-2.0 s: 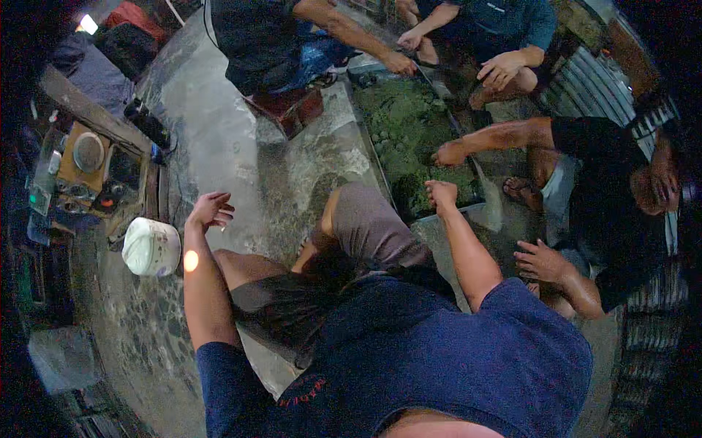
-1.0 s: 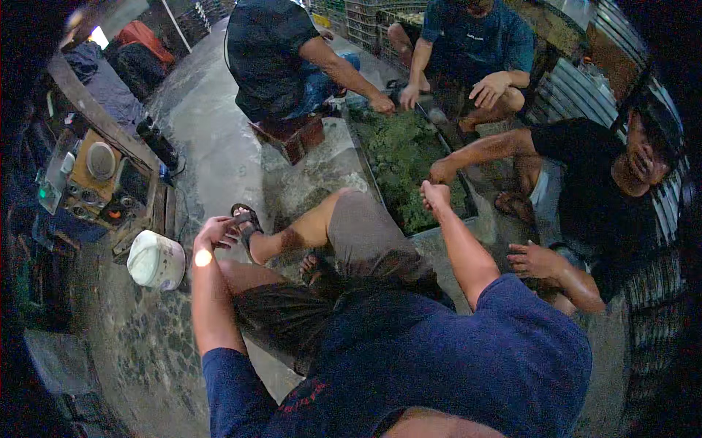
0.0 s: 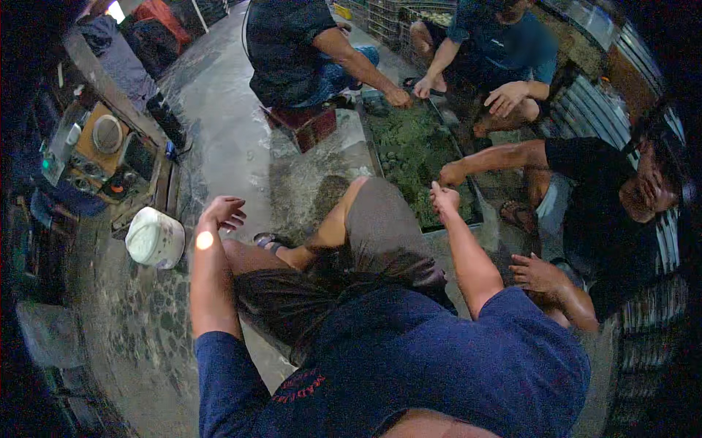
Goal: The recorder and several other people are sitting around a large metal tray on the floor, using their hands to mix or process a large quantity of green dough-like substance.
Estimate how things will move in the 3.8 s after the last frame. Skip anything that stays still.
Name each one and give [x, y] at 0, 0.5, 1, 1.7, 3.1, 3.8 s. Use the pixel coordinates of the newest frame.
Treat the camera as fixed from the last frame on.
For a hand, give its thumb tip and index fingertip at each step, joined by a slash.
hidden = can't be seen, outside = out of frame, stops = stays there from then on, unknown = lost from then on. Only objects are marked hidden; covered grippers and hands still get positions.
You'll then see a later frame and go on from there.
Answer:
cigarette: hidden hidden [208, 38] [234, 182] [233, 216] [232, 219]
small green dough ball: [434, 199] [431, 197] [446, 209] [442, 214] [432, 199] [431, 190]
left hand: [242, 201]/[244, 202] [244, 195]/[247, 197] [230, 26]/outside [237, 171]/[238, 170] [235, 195]/[234, 195] [229, 205]/[228, 208]
right hand: [433, 184]/[431, 192] [436, 181]/[433, 187] [450, 184]/[444, 202] [449, 190]/[443, 204] [439, 184]/[433, 197] [437, 179]/[430, 186]

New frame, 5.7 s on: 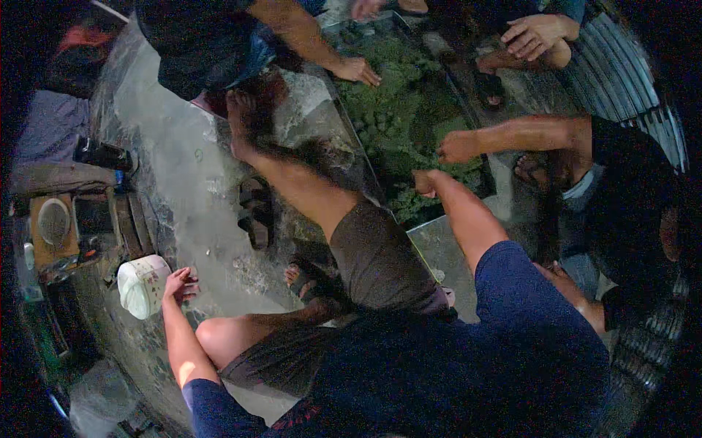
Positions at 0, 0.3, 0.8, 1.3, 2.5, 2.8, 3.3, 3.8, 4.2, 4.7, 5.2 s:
cigarette: [197, 280] [216, 232] [212, 247] [210, 248] [210, 254] [210, 252] [211, 248] stops
small green dough ball: hidden hidden hidden [424, 184] [433, 178] [418, 183] [443, 182] [444, 182] [435, 187] [448, 177] [445, 186]
left hand: [200, 250]/[202, 251] [209, 239]/[211, 238] [201, 255]/[202, 252] [203, 252]/[203, 251] [202, 248]/[204, 246] [191, 235]/[195, 239] [198, 243]/[199, 242] stops
right hand: [438, 187]/[441, 189] [446, 192]/[439, 183] [421, 191]/[420, 179] [423, 193]/[423, 185] [438, 167]/[443, 168] [432, 176]/[430, 184] [445, 155]/[436, 177] [439, 170]/[440, 175] [434, 179]/[439, 169] [449, 160]/[445, 172] [446, 175]/[443, 179]

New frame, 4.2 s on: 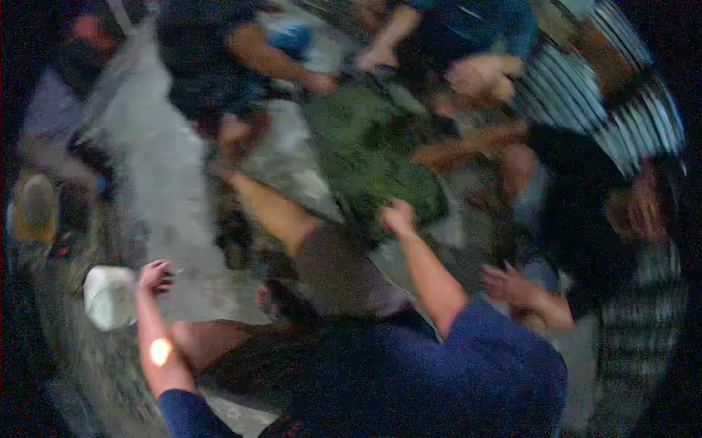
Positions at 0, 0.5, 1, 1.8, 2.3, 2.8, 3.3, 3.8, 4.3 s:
small green dough ball: [386, 216] [397, 204] [395, 214] [400, 203] [406, 211] [398, 206] [387, 215] [371, 202] hidden
left hand: [168, 262]/[169, 262] [168, 259]/[169, 260] [168, 258]/[169, 260] [167, 259]/[168, 260] [167, 260]/[168, 261] [167, 260]/[168, 262] [153, 268]/[156, 269] [155, 273]/[159, 276] [152, 276]/[155, 279]
right hand: [385, 208]/[389, 200] [397, 189]/[394, 201] [395, 204]/[393, 208] [400, 190]/[393, 194] [411, 184]/[403, 204] [402, 182]/[398, 200] [389, 194]/[386, 207] [374, 186]/[368, 195] [367, 235]/[374, 215]

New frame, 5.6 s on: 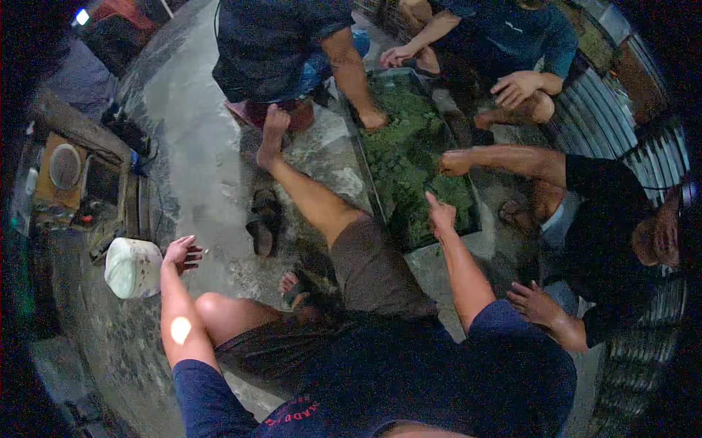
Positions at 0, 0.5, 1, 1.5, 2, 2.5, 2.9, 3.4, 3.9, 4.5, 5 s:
small green dough ball: [432, 216] [429, 226] [427, 220] [423, 216] [418, 225] [430, 219] [426, 216] [424, 209] [402, 207] [417, 213] [414, 212]
left hand: [191, 237]/[193, 237] [189, 239]/[190, 240] [189, 238]/[192, 241] [188, 243]/[190, 244] [186, 243]/[188, 244] [187, 240]/[188, 242] [186, 243]/[186, 245] [185, 243]/[187, 245] [178, 258]/[181, 261] [185, 247]/[185, 249] [184, 248]/[185, 251]
right hand: [426, 193]/[428, 205] [427, 212]/[427, 214] [427, 209]/[426, 210] [425, 199]/[424, 208] [417, 220]/[419, 211] [432, 197]/[428, 218] [430, 194]/[423, 206] [431, 192]/[422, 200] [428, 198]/[421, 204] [425, 194]/[419, 207] [419, 196]/[411, 202]

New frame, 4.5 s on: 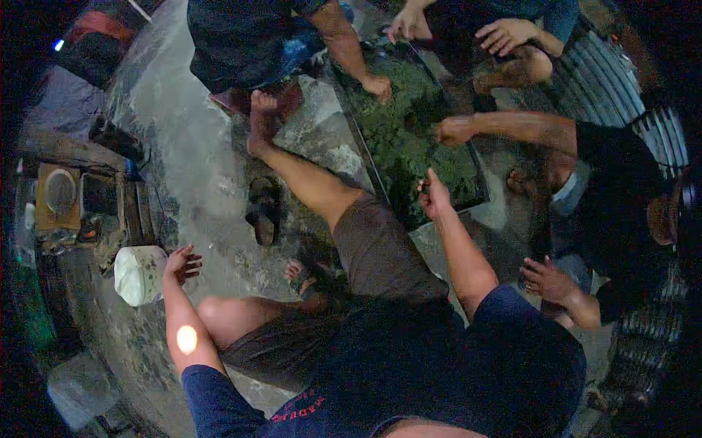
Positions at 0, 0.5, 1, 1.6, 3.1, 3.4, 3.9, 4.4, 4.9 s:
small green dough ball: hidden hidden hidden hidden [433, 187] [433, 195] [445, 193] [427, 196] [445, 197]
left hand: [190, 244]/[192, 246] [190, 245]/[192, 247] [182, 256]/[184, 257] [186, 247]/[190, 248] [198, 222]/[199, 222] [194, 235]/[196, 234] [197, 230]/[199, 231] [193, 235]/[195, 236] [190, 233]/[193, 235]
right hand: [432, 169]/[426, 183] [426, 172]/[417, 178] [399, 154]/[397, 160] [404, 210]/[403, 204] [427, 174]/[434, 175] [431, 187]/[430, 186] [447, 171]/[448, 193] [426, 190]/[428, 181] [451, 171]/[443, 192]

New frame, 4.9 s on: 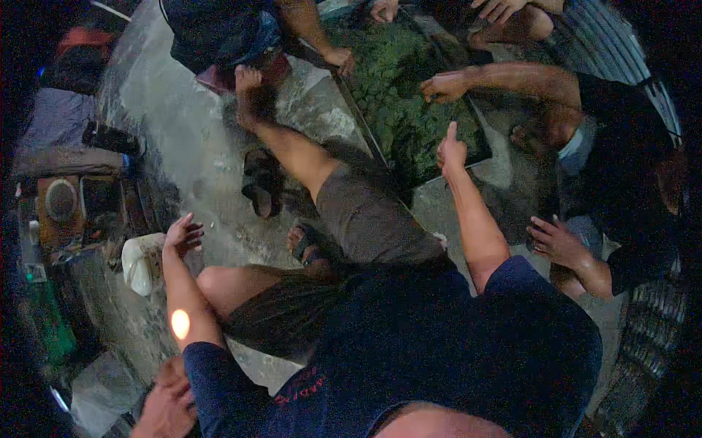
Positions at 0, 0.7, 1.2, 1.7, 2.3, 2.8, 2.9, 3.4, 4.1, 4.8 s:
small green dough ball: [443, 153] [439, 141] [435, 137] [438, 146] [440, 141] [467, 148] [425, 130] [428, 140] [410, 161] hidden
left hand: [189, 214]/[193, 217] [193, 208]/[197, 209] [194, 207]/[198, 208] [201, 205]/[205, 205] [196, 205]/[199, 205] [186, 230]/[188, 218] [201, 211]/[205, 210] [195, 213]/[198, 214] [190, 217]/[192, 218] [200, 207]/[203, 209]
right hand: [447, 127]/[441, 148] [443, 117]/[439, 133] [437, 113]/[433, 132] [437, 123]/[438, 143] [442, 109]/[443, 134] [468, 132]/[458, 135] [425, 108]/[418, 112] [434, 117]/[428, 131] [417, 148]/[413, 158] [425, 154]/[433, 144]

